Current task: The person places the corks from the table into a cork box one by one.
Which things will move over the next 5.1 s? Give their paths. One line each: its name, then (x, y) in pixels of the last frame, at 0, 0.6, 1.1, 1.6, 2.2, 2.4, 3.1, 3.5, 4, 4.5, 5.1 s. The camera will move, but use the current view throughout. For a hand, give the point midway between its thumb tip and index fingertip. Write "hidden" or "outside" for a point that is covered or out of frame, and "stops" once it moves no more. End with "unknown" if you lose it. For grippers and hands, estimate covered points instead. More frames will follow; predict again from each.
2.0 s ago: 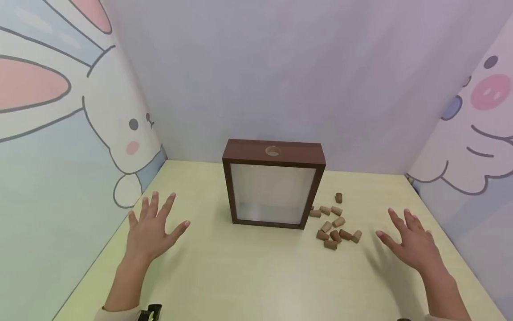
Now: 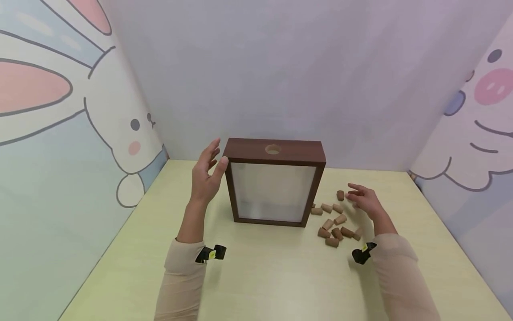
dark brown cork: (340, 195) (340, 195) (340, 194) (342, 192) (342, 187) (342, 183) (339, 177) (340, 169) (340, 157) (332, 142) (303, 131)
left hand: (220, 150) (232, 144) stops
right hand: (351, 190) (345, 193) (344, 195) (344, 194) (345, 187) (345, 184) (343, 178) (344, 171) (343, 158) (335, 144) (306, 130)

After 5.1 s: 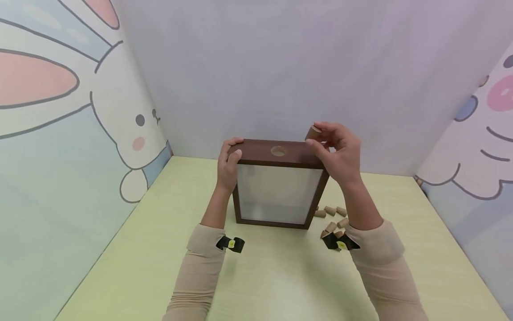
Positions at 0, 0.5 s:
dark brown cork: (313, 134) (284, 135)
right hand: (314, 133) (283, 133)

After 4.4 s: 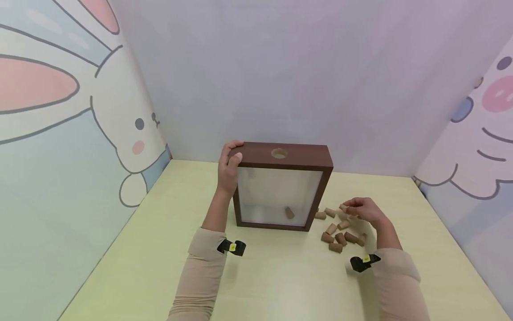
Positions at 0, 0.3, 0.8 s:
tan cork: (345, 209) (349, 197) (350, 175)
right hand: (347, 209) (352, 197) (352, 174)

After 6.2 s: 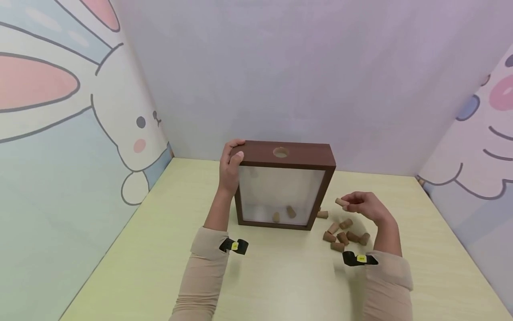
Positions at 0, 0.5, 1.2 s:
tan cork: (341, 202) (351, 180) (346, 155)
right hand: (347, 205) (354, 183) (349, 160)

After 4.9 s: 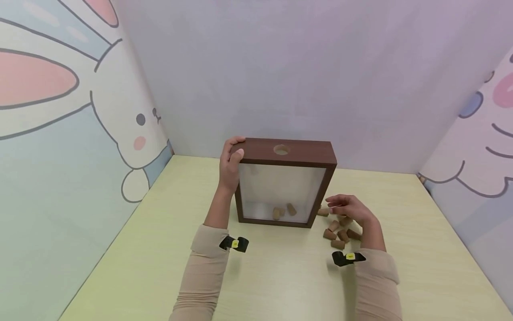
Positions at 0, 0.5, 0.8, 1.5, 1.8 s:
tan cork: (323, 211) (323, 211) (323, 212) (335, 205) (344, 194)
right hand: (332, 207) (328, 211) (328, 215) (339, 207) (348, 196)

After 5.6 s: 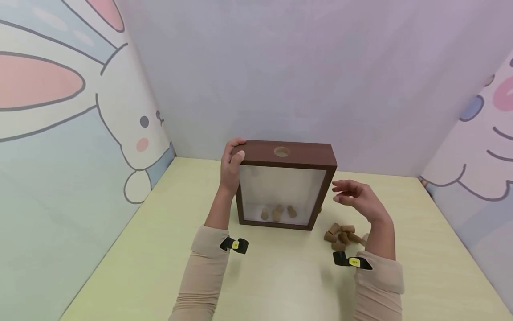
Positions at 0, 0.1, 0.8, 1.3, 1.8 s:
right hand: (337, 194) (335, 196) (324, 207) (322, 211) (324, 211)

